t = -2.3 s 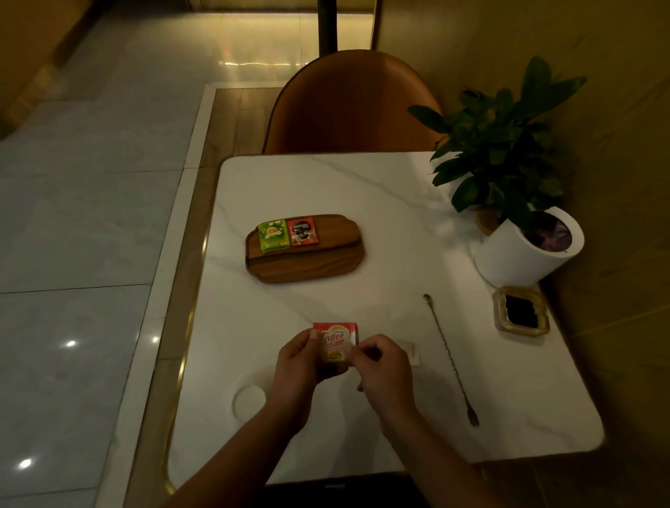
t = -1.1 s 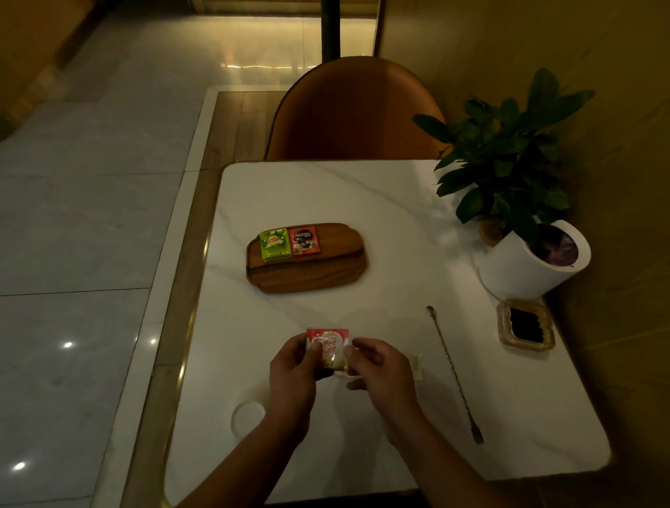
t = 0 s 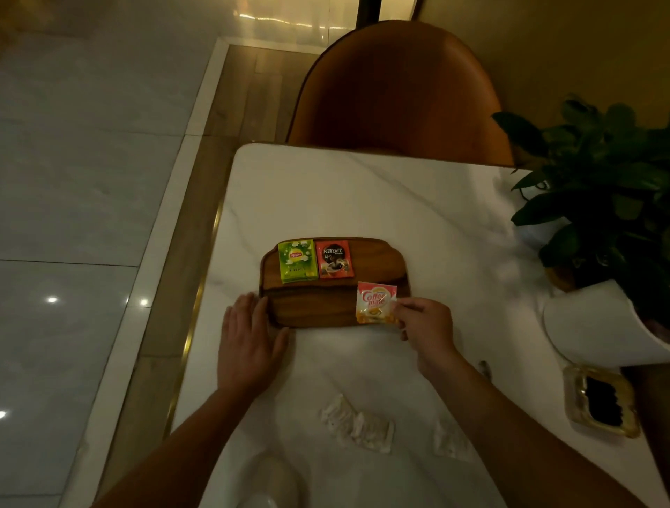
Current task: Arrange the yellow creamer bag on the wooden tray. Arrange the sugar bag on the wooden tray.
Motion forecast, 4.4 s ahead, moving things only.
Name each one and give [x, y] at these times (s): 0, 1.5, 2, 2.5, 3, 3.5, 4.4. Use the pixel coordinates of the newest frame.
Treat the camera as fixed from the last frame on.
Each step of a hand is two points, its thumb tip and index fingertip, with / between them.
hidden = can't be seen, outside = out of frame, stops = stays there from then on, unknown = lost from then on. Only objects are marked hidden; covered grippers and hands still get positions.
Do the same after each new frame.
yellow and red creamer packet: [377, 303] [368, 253] [365, 255] [363, 254] [364, 254] [370, 253] [386, 277]
left hand: [285, 327]/[264, 304] [284, 326]/[264, 300] [284, 326]/[263, 301] [284, 327]/[264, 300] [283, 327]/[264, 299] [284, 329]/[265, 300] [341, 425]/[345, 386]
right hand: [394, 305]/[393, 301] [375, 274]/[367, 253] [374, 275]/[366, 261] [370, 274]/[365, 257] [371, 274]/[367, 257] [386, 281]/[388, 262] [450, 462]/[442, 424]

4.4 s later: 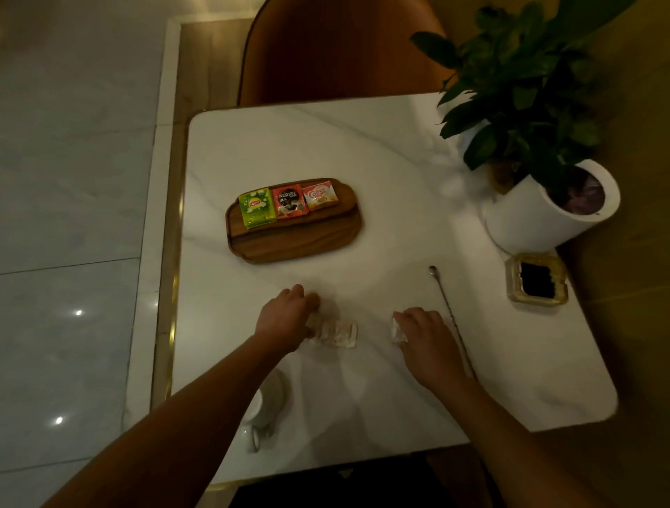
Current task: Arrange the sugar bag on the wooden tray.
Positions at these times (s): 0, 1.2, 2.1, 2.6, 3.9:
brown and white sugar packets: [333, 333] [346, 346] [345, 327] [342, 332] [320, 335]
left hand: [312, 332]/[313, 303] [326, 333]/[318, 307] [325, 322]/[326, 303] [335, 332]/[326, 309] [307, 333]/[312, 321]
right hand: [404, 344]/[397, 318] [354, 331]/[359, 324] [363, 327]/[368, 307] [349, 325]/[361, 321] [347, 326]/[333, 322]

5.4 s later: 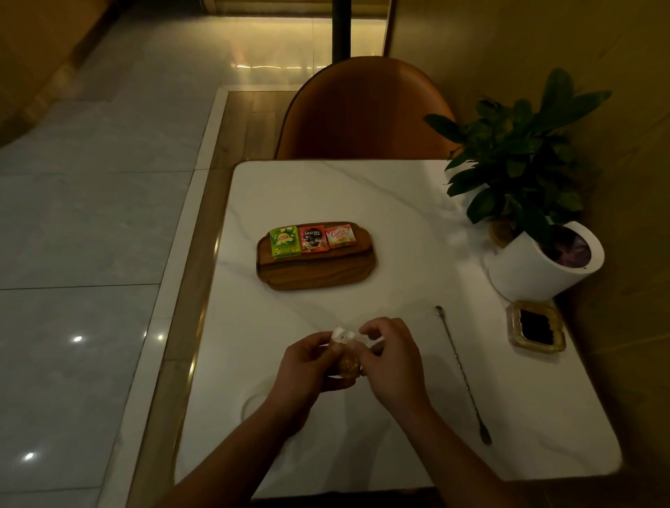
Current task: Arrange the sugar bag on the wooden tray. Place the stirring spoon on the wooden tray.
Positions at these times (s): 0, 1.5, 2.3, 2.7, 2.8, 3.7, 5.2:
brown and white sugar packets: [347, 353] [319, 265] stops
long metal stirring spoon: [463, 374] [463, 374] [463, 374] [463, 374] [463, 374] [463, 374] [321, 311]
left hand: [338, 343]/[350, 339] [315, 267]/[307, 254] [311, 278]/[308, 268] [309, 277]/[307, 267] [309, 277]/[306, 266] [265, 313]/[261, 302] [283, 282]/[289, 289]
right hand: [352, 340]/[358, 332] [333, 264]/[333, 265] [331, 273]/[329, 261] [332, 268]/[329, 260] [332, 269]/[329, 260] [394, 314]/[394, 308] [335, 310]/[337, 312]

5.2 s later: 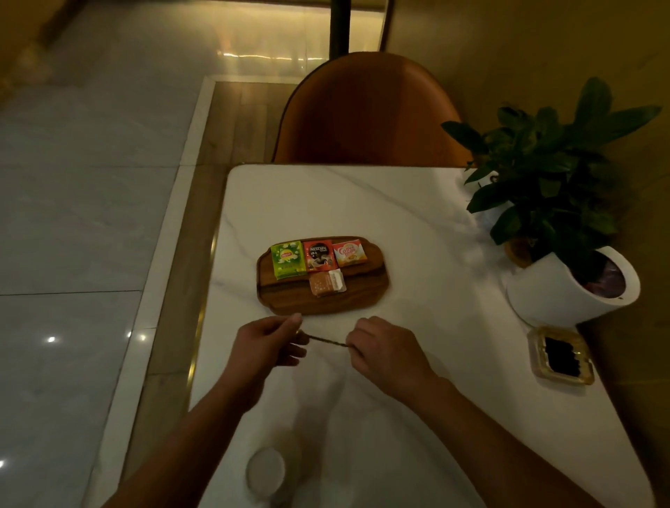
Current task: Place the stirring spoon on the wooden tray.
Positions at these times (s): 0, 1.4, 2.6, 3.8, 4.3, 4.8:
long metal stirring spoon: [333, 342] [328, 293] [325, 289] [435, 276] stops
wooden tray: [322, 275] [322, 275] [322, 275] [322, 275] [325, 278] [353, 290]
left hand: [295, 318]/[301, 324] [273, 302]/[272, 296] [275, 302]/[259, 289] [259, 297]/[253, 294] [260, 289]/[261, 290] [283, 281]/[289, 282]
right hand: [354, 349]/[356, 351] [384, 291]/[382, 288] [384, 289]/[384, 277] [394, 272]/[392, 274] [382, 265]/[385, 267] [412, 294]/[416, 298]

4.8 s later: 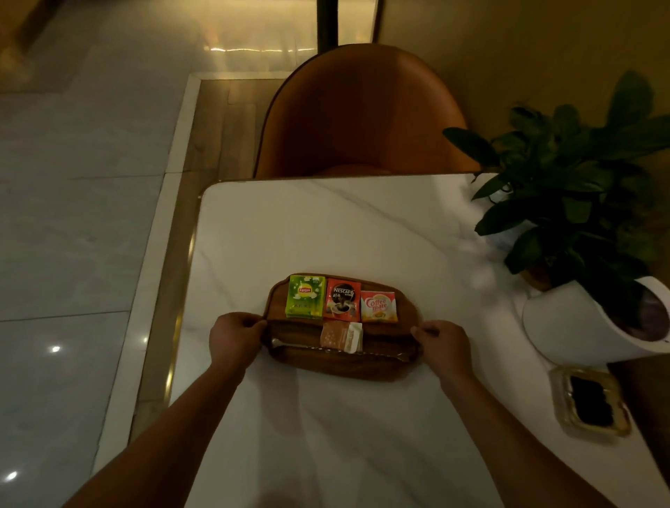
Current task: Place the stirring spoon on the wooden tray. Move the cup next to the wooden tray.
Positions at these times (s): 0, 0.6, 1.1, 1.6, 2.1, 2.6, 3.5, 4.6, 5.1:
wooden tray: [342, 328] [411, 316] [418, 312] [421, 313] [423, 310] [437, 301] stops
left hand: [261, 323]/[268, 322] [344, 279]/[349, 277] [356, 265]/[346, 261] [393, 336]/[381, 335] [387, 325]/[379, 317] [397, 296]/[393, 288] [396, 294]/[394, 286] [296, 352]/[300, 337] outside/[190, 504]
right hand: [411, 328]/[416, 331] [474, 348]/[474, 351] [484, 357]/[479, 363] [477, 424]/[496, 401] [476, 422]/[495, 398] [473, 423]/[493, 397] [474, 424]/[493, 398] [475, 424]/[493, 403] outside

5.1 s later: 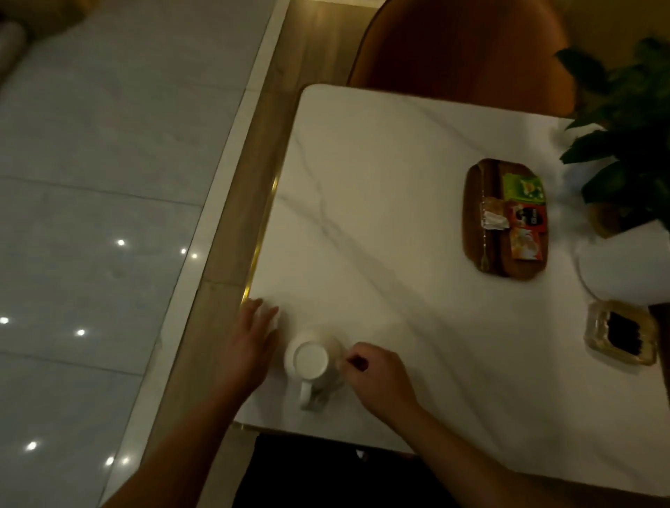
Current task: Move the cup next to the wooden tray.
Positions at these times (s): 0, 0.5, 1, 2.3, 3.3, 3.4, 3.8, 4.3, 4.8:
white cup: [313, 358] [312, 359] [353, 326] [374, 297] [367, 298] [366, 298] [366, 295] [377, 282] [462, 281]
left hand: [275, 333]/[271, 316] [279, 343]/[279, 318] [281, 339]/[279, 315] [283, 346]/[278, 318] [375, 328]/[355, 330] [370, 327]/[354, 331] [362, 318]/[353, 328] [357, 290]/[356, 301] [440, 285]/[429, 293]
right hand: [335, 366]/[348, 376] [295, 393]/[314, 407] [367, 356]/[360, 369] [366, 334]/[362, 328] [459, 351]/[480, 337] stops

